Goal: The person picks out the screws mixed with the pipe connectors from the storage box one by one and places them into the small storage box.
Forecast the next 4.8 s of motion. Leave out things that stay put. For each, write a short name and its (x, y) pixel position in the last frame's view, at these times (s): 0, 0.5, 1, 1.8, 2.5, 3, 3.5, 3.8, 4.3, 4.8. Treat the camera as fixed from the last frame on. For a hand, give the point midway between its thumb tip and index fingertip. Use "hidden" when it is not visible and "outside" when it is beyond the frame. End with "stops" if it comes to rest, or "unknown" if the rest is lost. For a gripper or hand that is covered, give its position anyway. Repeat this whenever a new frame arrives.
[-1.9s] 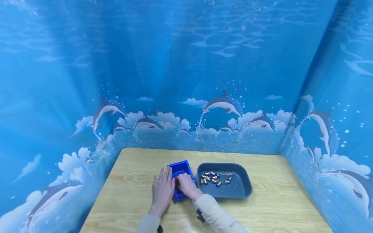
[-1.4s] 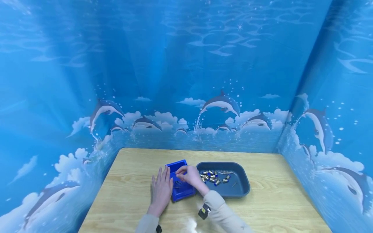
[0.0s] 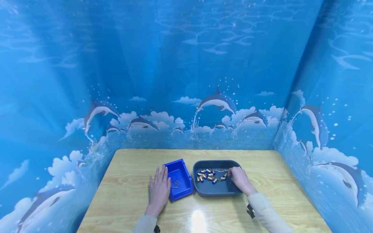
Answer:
small metal screw: hidden hidden (229, 178) (222, 173) (213, 169) (195, 168) (178, 172) (173, 179) hidden hidden
right hand: (231, 178) (232, 181) (228, 178) (224, 173) (213, 170) (196, 168) (177, 173) (173, 179) (175, 181) (175, 181)

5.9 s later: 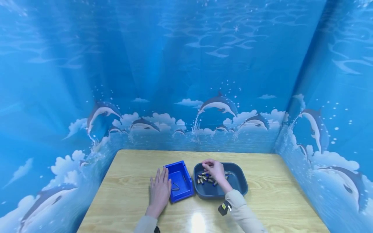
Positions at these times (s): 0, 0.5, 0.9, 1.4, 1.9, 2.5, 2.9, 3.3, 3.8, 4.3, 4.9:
small metal screw: hidden hidden hidden hidden (217, 176) (217, 174) (214, 171) (208, 170) (198, 168) (184, 169) (175, 177)
right hand: (202, 165) (216, 175) (217, 180) (218, 182) (218, 178) (217, 174) (215, 171) (210, 170) (199, 168) (185, 169) (176, 179)

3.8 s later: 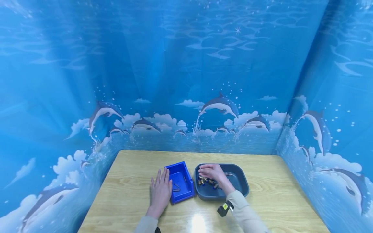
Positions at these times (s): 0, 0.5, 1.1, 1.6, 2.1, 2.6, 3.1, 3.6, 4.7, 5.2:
small metal screw: (199, 169) (185, 170) (176, 178) (177, 180) (177, 182) stops
right hand: (200, 169) (186, 170) (177, 179) (178, 181) (178, 182) (176, 176) (186, 171) (207, 168) (232, 178) (230, 178)

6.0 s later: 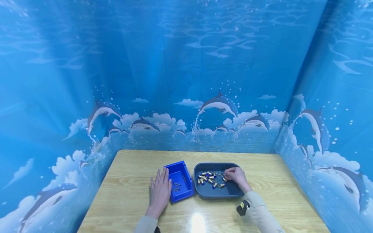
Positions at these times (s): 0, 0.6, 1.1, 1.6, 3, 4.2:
small metal screw: (224, 173) (222, 171) (214, 170) (207, 169) (178, 173) hidden
right hand: (225, 174) (222, 172) (215, 171) (208, 169) (177, 175) (175, 179)

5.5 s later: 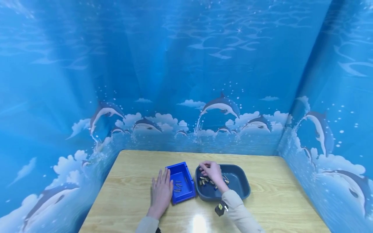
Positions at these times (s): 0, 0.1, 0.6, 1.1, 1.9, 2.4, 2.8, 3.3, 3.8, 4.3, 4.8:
small metal screw: (226, 178) hidden hidden hidden (224, 178) (223, 175) (222, 173) (216, 172) (207, 171) (193, 169) (180, 173)
right hand: (199, 165) (203, 165) (221, 170) (226, 175) (225, 179) (224, 176) (222, 174) (217, 173) (207, 171) (194, 170) (180, 175)

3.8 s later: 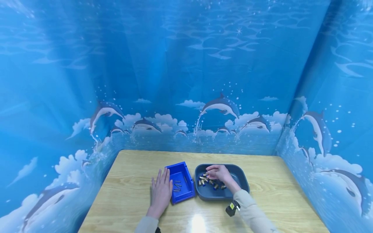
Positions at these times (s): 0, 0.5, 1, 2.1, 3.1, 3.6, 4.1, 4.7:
small metal screw: (206, 171) (193, 169) (180, 173) hidden (175, 175) stops
right hand: (207, 171) (193, 170) (179, 175) (176, 185) (180, 171) (203, 166) (218, 173) (222, 179)

